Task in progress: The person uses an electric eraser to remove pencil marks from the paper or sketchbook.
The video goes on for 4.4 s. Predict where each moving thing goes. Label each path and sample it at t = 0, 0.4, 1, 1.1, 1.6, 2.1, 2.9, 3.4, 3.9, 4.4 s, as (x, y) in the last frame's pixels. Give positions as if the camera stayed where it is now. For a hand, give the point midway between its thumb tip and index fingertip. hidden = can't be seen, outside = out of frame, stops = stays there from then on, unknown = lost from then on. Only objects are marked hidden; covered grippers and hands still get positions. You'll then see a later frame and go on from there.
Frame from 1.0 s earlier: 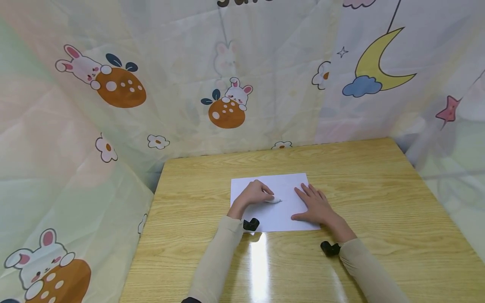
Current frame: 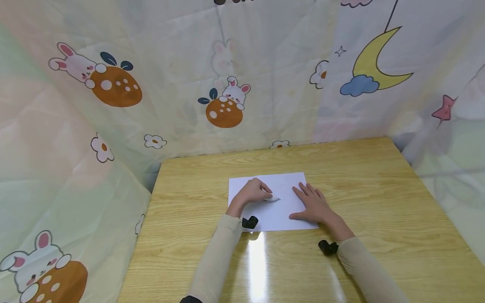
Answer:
white electric eraser: (271, 196) (271, 196) (275, 197) (272, 197) (275, 197) (274, 198) (257, 201) (233, 199) (208, 195) (192, 194)
left hand: (275, 197) (276, 197) (278, 197) (277, 197) (278, 197) (278, 198) (263, 204) (237, 199) (212, 195) (195, 194)

